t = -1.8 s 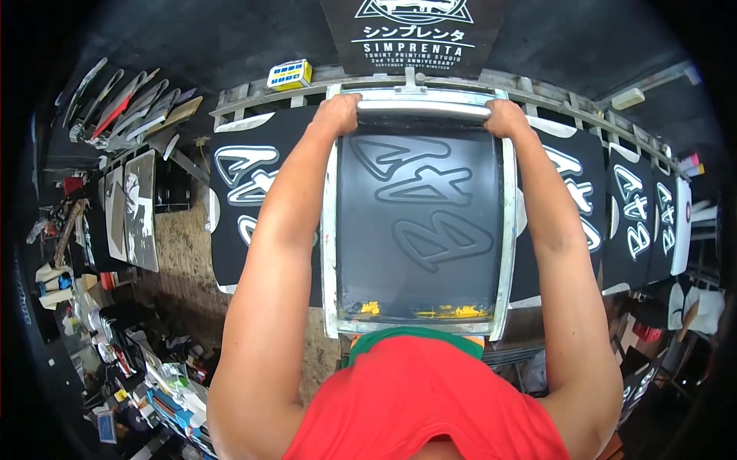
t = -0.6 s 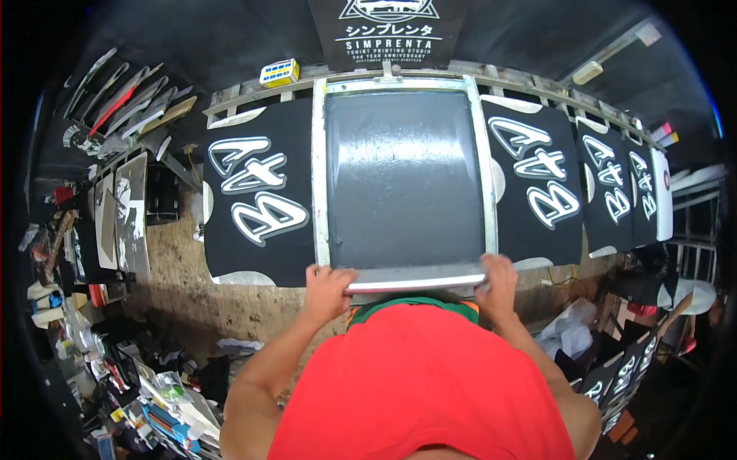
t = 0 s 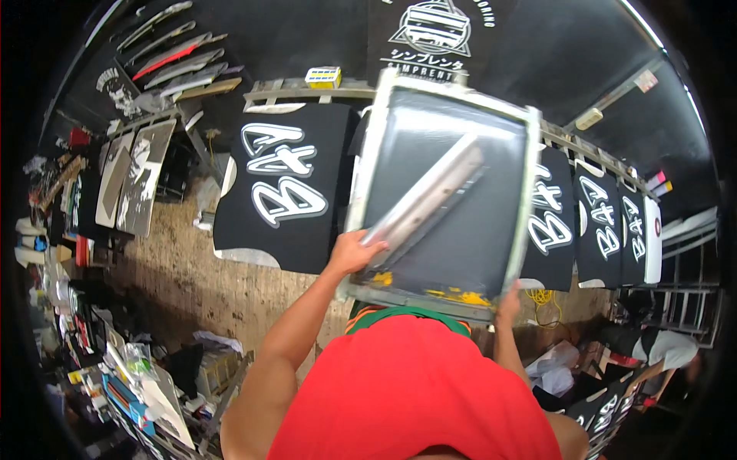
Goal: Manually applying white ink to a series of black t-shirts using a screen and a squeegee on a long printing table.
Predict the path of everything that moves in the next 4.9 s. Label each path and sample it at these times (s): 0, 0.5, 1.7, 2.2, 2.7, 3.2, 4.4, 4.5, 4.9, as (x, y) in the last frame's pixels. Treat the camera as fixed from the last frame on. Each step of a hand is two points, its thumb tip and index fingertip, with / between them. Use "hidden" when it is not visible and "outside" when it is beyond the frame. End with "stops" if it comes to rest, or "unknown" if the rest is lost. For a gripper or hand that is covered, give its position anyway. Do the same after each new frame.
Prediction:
metal-framed printing screen: (441, 193) (553, 300) (535, 219) (532, 215) (528, 218) (523, 214) (518, 218) stops
aluminium squeegee: (424, 201) (549, 296) (533, 227) (540, 220) (528, 210) (529, 214) (549, 199) (548, 197) (539, 182)
left hand: (389, 242)/(375, 239) (503, 307)/(491, 296) (512, 263)/(493, 262) (521, 255)/(499, 256) (512, 247)/(494, 246) (513, 247)/(493, 246) (514, 199)/(516, 189) (509, 193)/(511, 184) (500, 174)/(507, 163)
right hand: (518, 278)/(504, 293) (564, 412)/(551, 418) (588, 276)/(576, 290) (587, 266)/(575, 280) (580, 268)/(574, 273) (575, 264)/(569, 271) (580, 210)/(572, 199) (581, 207)/(572, 195) (575, 192)/(567, 181)

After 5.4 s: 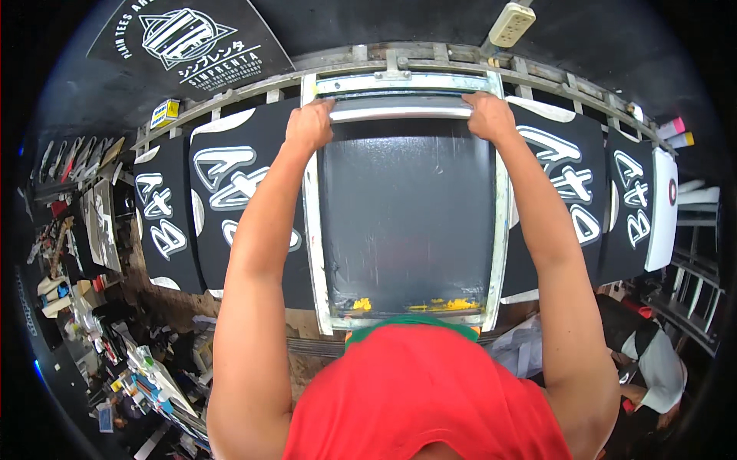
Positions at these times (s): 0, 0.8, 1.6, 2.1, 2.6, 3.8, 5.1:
aluminium squeegee: (401, 110) (399, 120) (404, 131) (407, 284) (403, 126) (404, 96) (384, 218)
left hand: (321, 122)/(330, 102) (322, 131)/(332, 110) (320, 140)/(331, 123) (332, 285)/(341, 265) (313, 138)/(318, 125) (324, 105)/(331, 92) (350, 272)/(338, 260)
right hand: (474, 115)/(464, 100) (478, 126)/(466, 109) (479, 137)/(468, 120) (481, 283)/(472, 263) (489, 135)/(485, 125) (481, 106)/(476, 97) (512, 274)/(499, 282)

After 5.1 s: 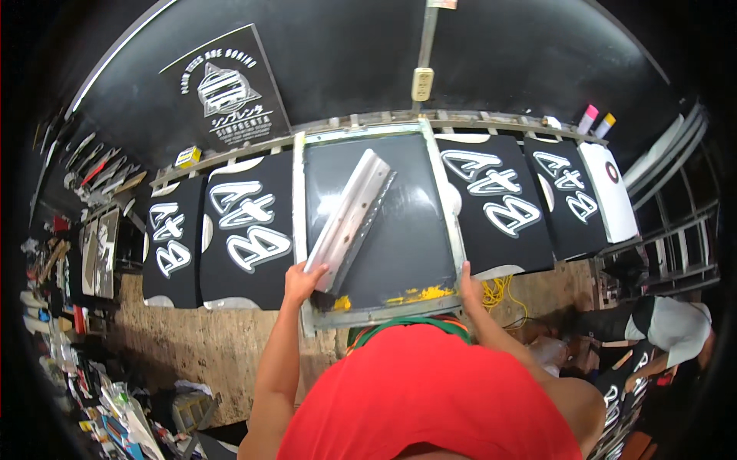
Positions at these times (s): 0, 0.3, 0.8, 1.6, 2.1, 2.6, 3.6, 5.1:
metal-framed printing screen: (378, 219) (449, 214) (490, 205) (485, 202) stops
aluminium squeegee: (351, 221) (432, 217) (485, 194) (489, 200) (491, 200) (495, 177) (513, 266) (474, 139)
left hand: (328, 264)/(318, 263) (404, 262)/(393, 262) (470, 236)/(452, 239) (478, 235)/(460, 238) (474, 237)/(457, 238) (455, 186)/(458, 171) (469, 274)/(471, 259) (437, 138)/(434, 134)
right hand: (467, 258)/(464, 280) (529, 260)/(520, 279) (560, 236)/(552, 250) (555, 235)/(552, 247) (552, 215)/(556, 204) (535, 176)/(523, 168) (548, 260)/(539, 250) (509, 142)/(505, 134)

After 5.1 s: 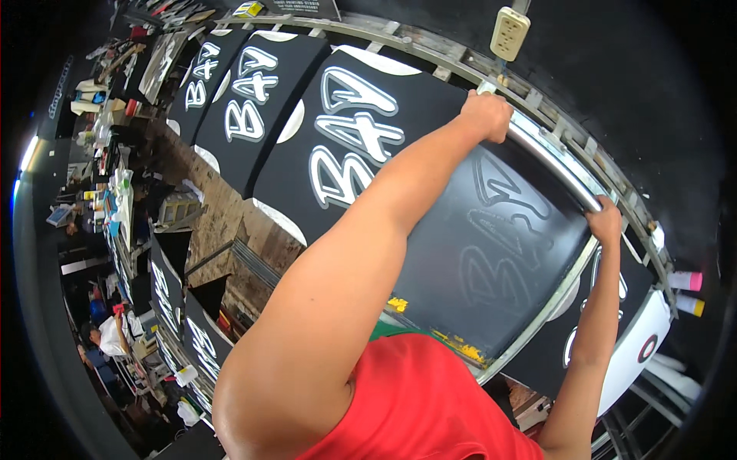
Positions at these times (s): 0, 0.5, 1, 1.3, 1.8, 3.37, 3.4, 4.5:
aluminium squeegee: (550, 163) (533, 203) (444, 315) (535, 180) (468, 285) (439, 323) (434, 329) (447, 315)
left hand: (496, 123)/(503, 115) (472, 162)/(480, 156) (383, 276)/(404, 268) (473, 137)/(484, 131) (414, 234)/(433, 226) (384, 268)/(405, 254) (377, 279)/(398, 266) (384, 273)/(401, 266)
right hand: (590, 208)/(596, 196) (576, 246)/(576, 230) (497, 348)/(502, 330) (583, 230)/(583, 214) (521, 316)/(528, 299) (500, 344)/(505, 323) (491, 353)/(496, 333) (501, 350)/(503, 333)

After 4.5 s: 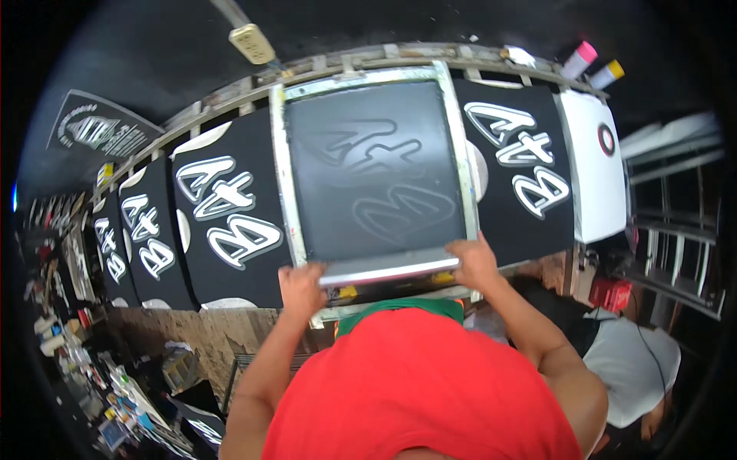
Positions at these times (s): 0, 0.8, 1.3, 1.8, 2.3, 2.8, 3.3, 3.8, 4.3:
metal-framed printing screen: (374, 181) (374, 181) (374, 181) (374, 181) (374, 181) (392, 194) (515, 178) (519, 177) (514, 169)
aluminium squeegee: (388, 268) (358, 84) (363, 86) (377, 185) (392, 241) (355, 197) (508, 183) (522, 169) (521, 174)
left hand: (316, 279)/(321, 263) (288, 103)/(290, 75) (292, 100)/(300, 79) (304, 201)/(308, 189) (328, 285)/(323, 269) (332, 256)/(322, 250) (484, 239)/(465, 234) (505, 219)/(482, 217) (505, 217)/(482, 213)
right hand: (462, 255)/(451, 242) (427, 88)/(426, 69) (432, 84)/(428, 74) (455, 180)/(445, 168) (487, 250)/(502, 242) (498, 240)/(488, 254) (579, 230)/(568, 244) (586, 217)/(574, 226) (578, 214)/(570, 223)

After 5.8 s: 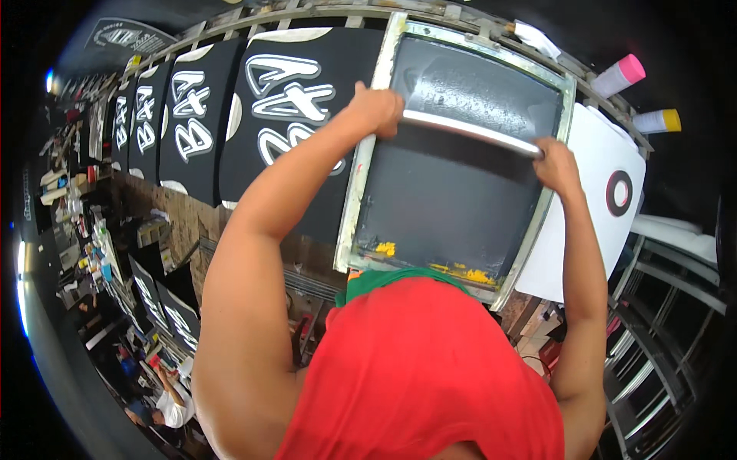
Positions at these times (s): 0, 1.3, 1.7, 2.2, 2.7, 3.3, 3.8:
aluminium squeegee: (471, 132) (473, 116) (494, 110) (477, 115) (477, 113) (485, 101) (488, 98)
left hand: (383, 124)/(389, 111) (405, 72)/(420, 57) (410, 110)/(412, 101) (400, 112)/(408, 98) (396, 104)/(409, 89) (402, 97)/(419, 78) (407, 94)/(420, 76)
right hand: (539, 155)/(533, 139) (522, 179)/(529, 159) (568, 141)/(566, 122) (553, 150)/(554, 132) (551, 140)/(550, 137) (554, 127)/(549, 117) (555, 123)/(554, 116)

